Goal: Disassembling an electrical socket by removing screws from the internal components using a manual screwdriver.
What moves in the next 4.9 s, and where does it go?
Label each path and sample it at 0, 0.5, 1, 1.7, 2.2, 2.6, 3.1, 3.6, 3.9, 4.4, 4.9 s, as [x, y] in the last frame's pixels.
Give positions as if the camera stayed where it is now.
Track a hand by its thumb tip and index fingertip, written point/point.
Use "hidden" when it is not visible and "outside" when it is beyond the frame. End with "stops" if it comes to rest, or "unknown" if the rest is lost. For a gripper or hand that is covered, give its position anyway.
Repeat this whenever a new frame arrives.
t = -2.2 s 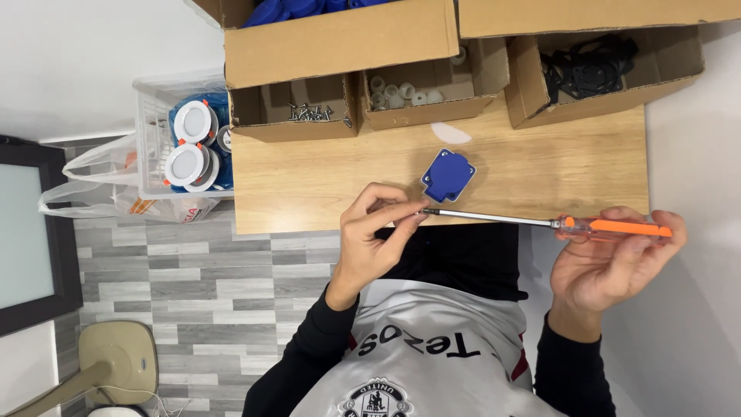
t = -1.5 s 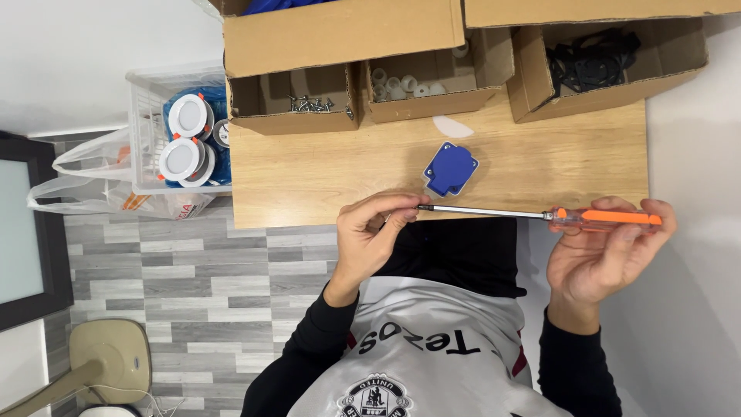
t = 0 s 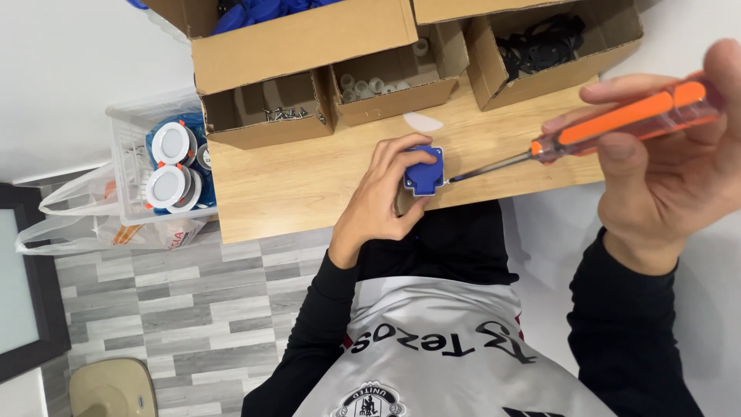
orange-handled screwdriver: [546, 148] [510, 142] [490, 136] [493, 139] [493, 140] [491, 143] [503, 126] [482, 153] [498, 127] [486, 150] [495, 135]
right hand: [624, 134]/[728, 53] [550, 126]/[615, 44] [491, 129]/[544, 44] [512, 145]/[537, 48] [468, 147]/[523, 77] [514, 144]/[536, 59] [479, 119]/[550, 49] [504, 147]/[529, 78] [473, 127]/[547, 50] [509, 142]/[539, 81] [474, 130]/[538, 69]

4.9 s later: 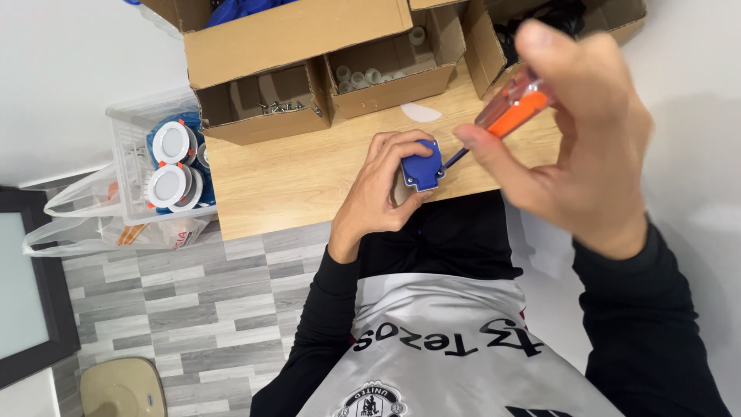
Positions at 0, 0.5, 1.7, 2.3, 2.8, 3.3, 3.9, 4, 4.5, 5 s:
orange-handled screwdriver: [487, 125] [468, 149] [483, 116] [490, 142] [471, 137] [486, 124] [491, 125] [489, 129] [480, 134] [473, 179]
small metal screw: [440, 174] [439, 173] [444, 174] [444, 173] [443, 175] [447, 178] [447, 177] [448, 181] [451, 195] [453, 229]
right hand: [467, 121]/[528, 55] [470, 152]/[505, 83] [471, 117]/[518, 33] [468, 110]/[516, 79] [475, 144]/[504, 56] [473, 122]/[508, 47] [446, 110]/[516, 53] [451, 110]/[517, 51] [458, 147]/[501, 53] [487, 164]/[469, 105]

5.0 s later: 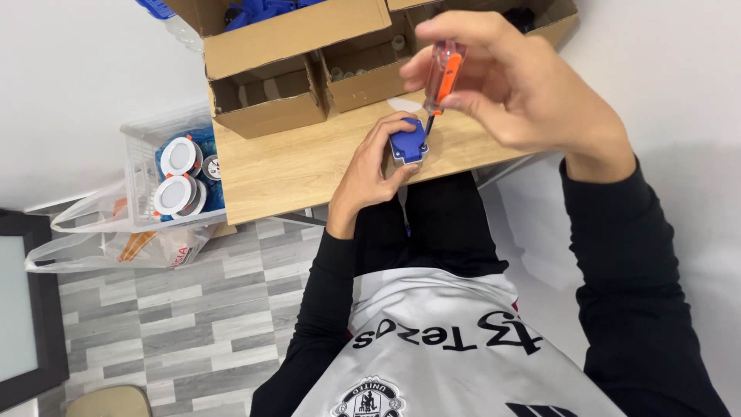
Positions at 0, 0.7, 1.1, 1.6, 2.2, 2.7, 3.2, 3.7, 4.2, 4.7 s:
orange-handled screwdriver: [435, 104] [439, 90] [440, 70] [446, 49] [511, 68] [457, 75] [439, 72] [428, 18] stops
blue and white electrical socket: [406, 141] [406, 143] [407, 136] [402, 135] [407, 134] [388, 117] [392, 124] [391, 127] [393, 118] [388, 123]
small metal screw: [424, 148] [427, 153] [423, 127] [417, 139] [423, 140] hidden hidden hidden hidden hidden
left hand: [419, 162]/[415, 130] [419, 165]/[415, 131] [418, 157]/[414, 124] [413, 156]/[410, 123] [433, 155]/[405, 111] [406, 136]/[374, 105] [419, 141]/[386, 99] [406, 141]/[378, 102] [407, 134]/[384, 100] [403, 135]/[373, 96]
right hand: [447, 97]/[423, 33] [414, 82]/[423, 17] [432, 102]/[452, 17] [511, 98]/[527, 60] [575, 93]/[627, 63] [486, 105]/[510, 78] [457, 111]/[469, 93] [525, 210]/[544, 198] [644, 302]/[655, 297] [664, 314]/[669, 314]

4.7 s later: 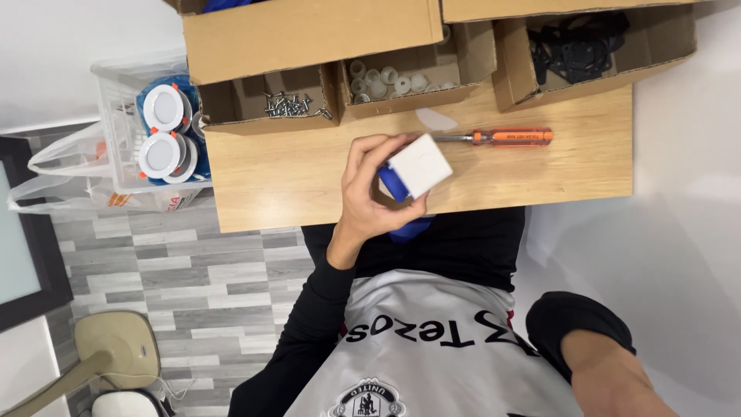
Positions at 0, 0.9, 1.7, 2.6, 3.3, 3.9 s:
blue and white electrical socket: [413, 169] [409, 167] [429, 162] [434, 157] [438, 158] [437, 151]
left hand: [429, 183]/[400, 136] [419, 183]/[401, 138] [422, 185]/[402, 125] [429, 188]/[413, 151] [425, 182]/[420, 149] [428, 183]/[418, 140]
right hand: [662, 416]/outside [465, 159]/[468, 124] [436, 195]/[447, 123] [467, 184]/[449, 108] [451, 186]/[447, 118] [466, 175]/[459, 101]

